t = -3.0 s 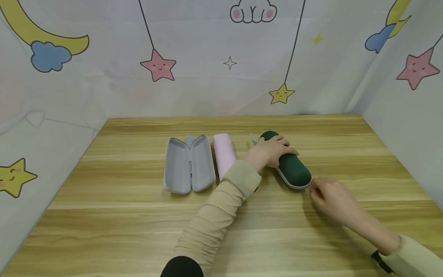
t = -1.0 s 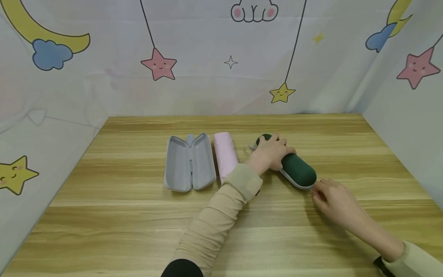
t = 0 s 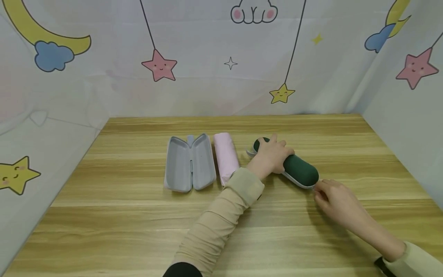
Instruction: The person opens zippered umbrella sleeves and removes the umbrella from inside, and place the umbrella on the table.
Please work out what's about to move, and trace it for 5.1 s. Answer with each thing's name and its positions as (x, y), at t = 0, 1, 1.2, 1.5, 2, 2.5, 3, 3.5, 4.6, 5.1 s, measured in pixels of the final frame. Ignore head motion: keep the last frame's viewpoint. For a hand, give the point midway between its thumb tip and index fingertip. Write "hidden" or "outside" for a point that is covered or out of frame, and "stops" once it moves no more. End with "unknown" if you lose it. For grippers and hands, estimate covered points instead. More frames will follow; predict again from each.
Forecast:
right hand: (309, 193) (309, 194) (309, 194) (309, 195) (307, 196) (306, 196) (300, 196) (301, 195) (299, 194) (298, 193)

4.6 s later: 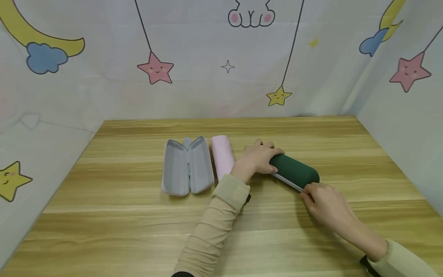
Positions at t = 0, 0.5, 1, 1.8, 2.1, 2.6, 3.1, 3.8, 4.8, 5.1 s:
right hand: (297, 196) (296, 195) (293, 194) (288, 188) (285, 188) (284, 187) (282, 185) (277, 184) (278, 185) (283, 181)

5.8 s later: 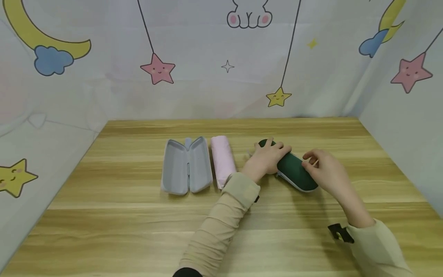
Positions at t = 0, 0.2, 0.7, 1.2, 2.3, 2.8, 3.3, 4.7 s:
dark green zippered umbrella case with gray lining: (289, 165) (289, 165) (290, 164) (289, 163) (285, 162) (285, 161) (284, 161) (275, 164)
left hand: (281, 158) (281, 157) (282, 155) (284, 154) (285, 155) (282, 154) (274, 153) (257, 156)
right hand: (297, 161) (298, 158) (299, 159) (301, 160) (295, 161) (296, 161) (293, 164) (280, 158)

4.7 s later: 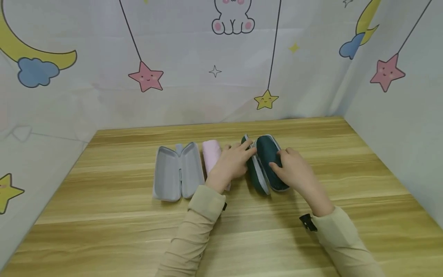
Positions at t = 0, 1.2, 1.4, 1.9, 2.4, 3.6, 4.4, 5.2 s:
dark green folded umbrella: (273, 162) (272, 162) (272, 161) (272, 162) (272, 161) (272, 152) (283, 145) (295, 144)
left hand: (248, 158) (240, 166) (240, 166) (240, 168) (239, 168) (242, 165) stops
right hand: (270, 159) (267, 168) (267, 167) (266, 164) (268, 162) (269, 150) (279, 148) (291, 143)

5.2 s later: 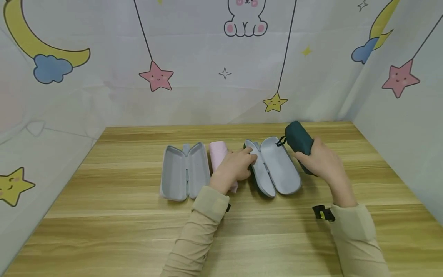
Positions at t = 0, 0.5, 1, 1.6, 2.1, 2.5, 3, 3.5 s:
dark green folded umbrella: (305, 148) (309, 152) (310, 156) (311, 158) (310, 160) stops
right hand: (299, 147) (304, 149) (305, 153) (306, 156) (307, 155) (307, 158) stops

